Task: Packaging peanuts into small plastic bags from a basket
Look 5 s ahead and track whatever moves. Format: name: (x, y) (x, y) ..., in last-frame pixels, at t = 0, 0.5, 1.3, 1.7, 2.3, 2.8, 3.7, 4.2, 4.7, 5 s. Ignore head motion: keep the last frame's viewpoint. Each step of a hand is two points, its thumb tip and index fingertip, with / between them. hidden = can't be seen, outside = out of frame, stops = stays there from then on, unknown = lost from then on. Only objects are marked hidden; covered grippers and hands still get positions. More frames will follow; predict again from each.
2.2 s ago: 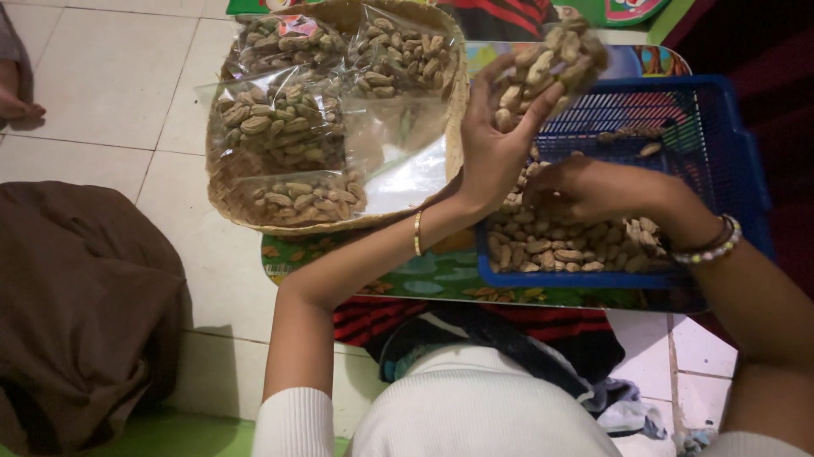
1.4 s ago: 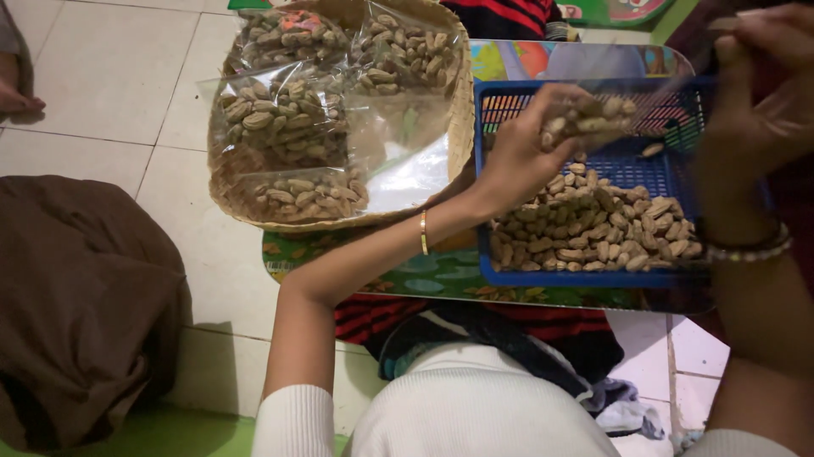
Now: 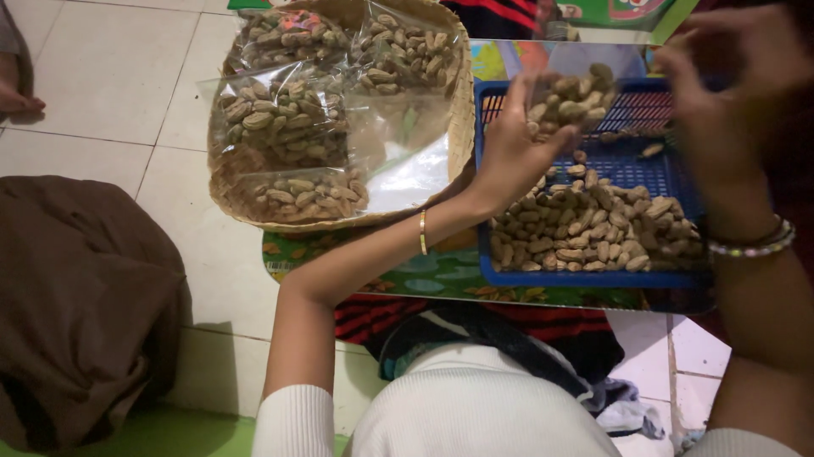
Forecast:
clear plastic bag of peanuts: (572, 99) (592, 121) (572, 91) (567, 91) (579, 105) (566, 88) (597, 125) (612, 130) (482, 223) (424, 257)
left hand: (581, 134)/(558, 78) (587, 158)/(580, 104) (585, 128)/(559, 73) (576, 131)/(550, 82) (589, 139)/(566, 91) (574, 125)/(549, 73) (586, 163)/(586, 110) (617, 175)/(609, 88) (492, 250)/(446, 214) (478, 279)/(420, 233)
right hand: (663, 35)/(689, 23) (741, 28)/outside (568, 194)/(562, 193) (634, 83)/(651, 81) (744, 20)/(738, 12) (563, 190)/(558, 193) (769, 27)/(770, 41) (667, 67)/(674, 74) (428, 319)/(470, 292) (402, 326)/(407, 304)

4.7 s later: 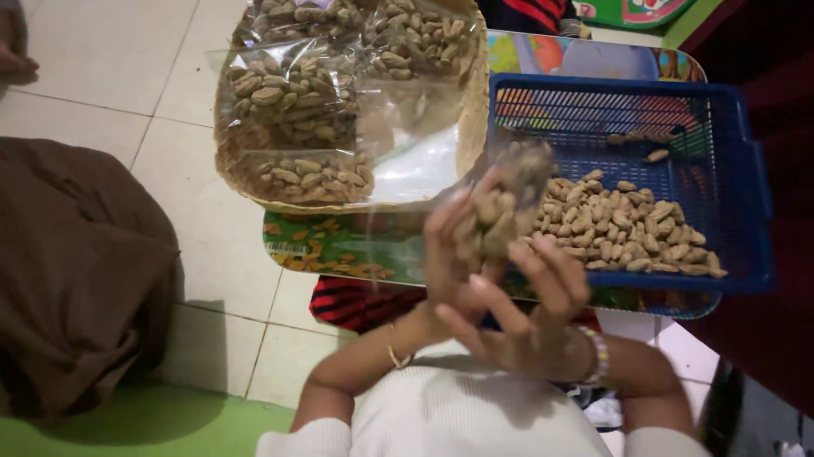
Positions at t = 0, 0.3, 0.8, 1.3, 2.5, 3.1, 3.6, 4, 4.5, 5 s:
clear plastic bag of peanuts: (499, 213) (436, 245) (463, 254) (420, 281) (375, 258) (373, 261) (379, 261) (378, 261) (382, 265) (389, 268)
left hand: (506, 241)/(463, 203) (488, 270)/(436, 220) (402, 288)/(372, 203) (381, 274)/(382, 264) (340, 275)/(334, 266) (336, 270)/(332, 264) (347, 252)/(345, 249) (356, 241)/(348, 244) (356, 241)/(346, 250) (348, 281)/(334, 267)
right hand: (438, 307)/(484, 282) (413, 312)/(418, 291) (513, 299)/(519, 285) (485, 305)/(492, 293) (416, 297)/(419, 295) (425, 284)/(427, 282) (440, 264)/(439, 277) (439, 268)/(441, 280) (437, 264)/(441, 270) (441, 271)/(446, 273)

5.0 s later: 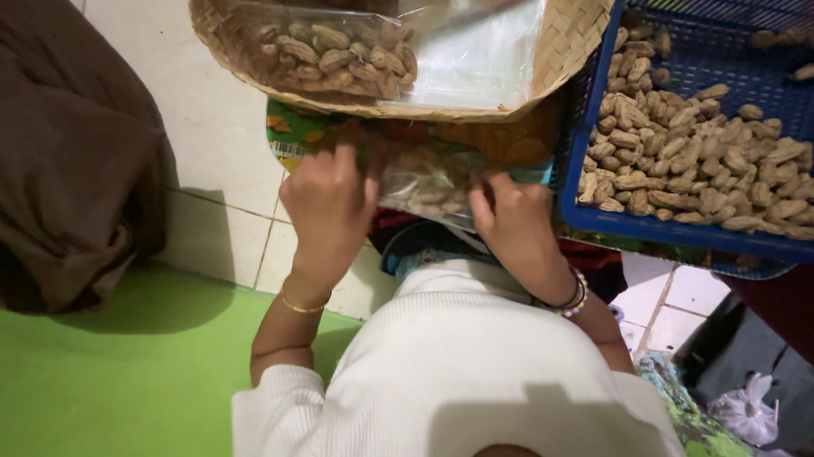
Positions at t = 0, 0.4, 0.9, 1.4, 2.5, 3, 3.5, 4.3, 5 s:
clear plastic bag of peanuts: (425, 183) (437, 192) (438, 191) (403, 197) (459, 222) (315, 1) outside stops
clear plastic bag with a few peanuts: hidden hidden hidden hidden hidden hidden (460, 13) outside outside
left hand: (365, 185)/(349, 169) (408, 215)/(409, 185) (391, 203)/(402, 185) (372, 225)/(397, 173) (418, 230)/(415, 201) (284, 137)/(280, 132) (372, 123)/(388, 115) (447, 72)/(450, 86) (437, 87)/(431, 94)
right hand: (478, 187)/(483, 189) (480, 187)/(485, 188) (469, 201)/(497, 188) (433, 214)/(428, 182) (518, 242)/(512, 209) (400, 6)/outside (526, 41)/(515, 52) unknown

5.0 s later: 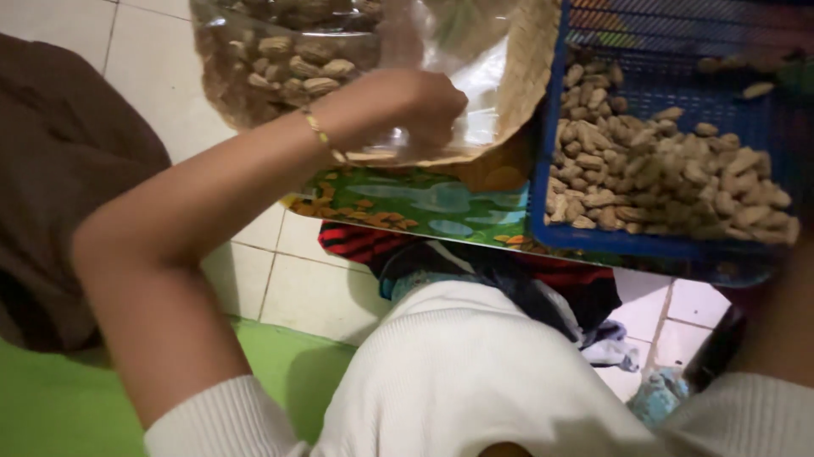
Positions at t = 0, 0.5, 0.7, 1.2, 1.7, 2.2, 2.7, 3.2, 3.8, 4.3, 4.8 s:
clear plastic bag with a few peanuts: (445, 57) (647, 66) (735, 28) (757, 50) (728, 35) (746, 16) (756, 34) (737, 31) (741, 17) (735, 12) (751, 22)
peanut in shell: hidden hidden hidden hidden (639, 106) (703, 81) (696, 71) (687, 59) (687, 51) (676, 53) (680, 56)
left hand: (420, 134)/(417, 140) (574, 7)/outside (626, 3)/(604, 3) (693, 33)/(698, 15) (688, 16)/outside (708, 31)/outside (711, 49)/(715, 14) outside (683, 12)/outside (686, 17)/outside (684, 27)/outside
right hand: (776, 52)/(778, 65) (690, 79)/(709, 154) (702, 126)/(741, 101) (600, 153)/(582, 135) (646, 134)/(651, 121) (695, 93)/(686, 82) unknown

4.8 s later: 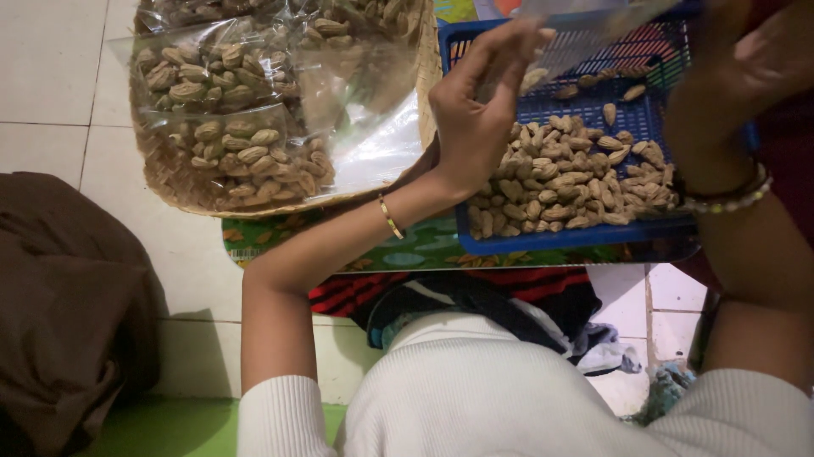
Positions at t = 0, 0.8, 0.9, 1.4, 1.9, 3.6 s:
clear plastic bag with a few peanuts: (572, 44) (551, 52) (550, 53) (559, 53) (567, 54) (549, 49)
left hand: (529, 58)/(529, 27) (504, 46)/(504, 7) (504, 47)/(506, 8) (523, 53)/(519, 24) (519, 56)/(521, 27) (500, 41)/(507, 11)

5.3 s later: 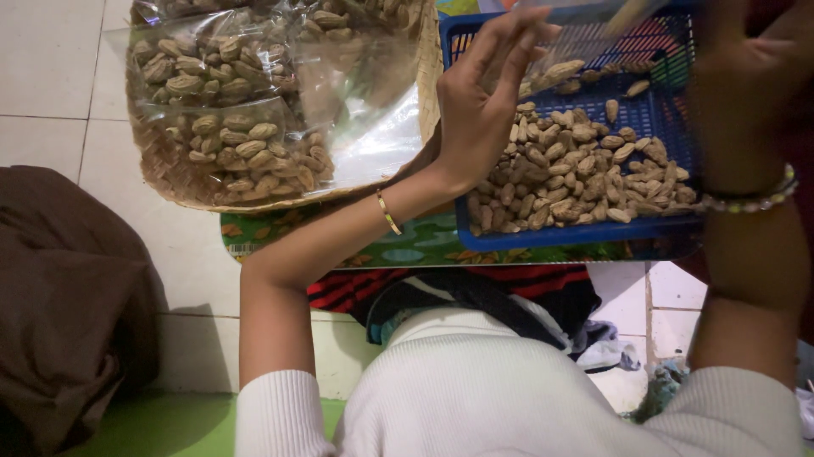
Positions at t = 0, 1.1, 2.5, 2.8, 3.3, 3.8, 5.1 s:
clear plastic bag with a few peanuts: (575, 48) (565, 43) (574, 54) (571, 44) (564, 43) (562, 48) (551, 52)
left hand: (530, 50)/(539, 15) (518, 40)/(530, 8) (514, 44)/(525, 15) (517, 42)/(526, 9) (515, 39)/(525, 10) (519, 45)/(529, 17) (503, 37)/(518, 11)

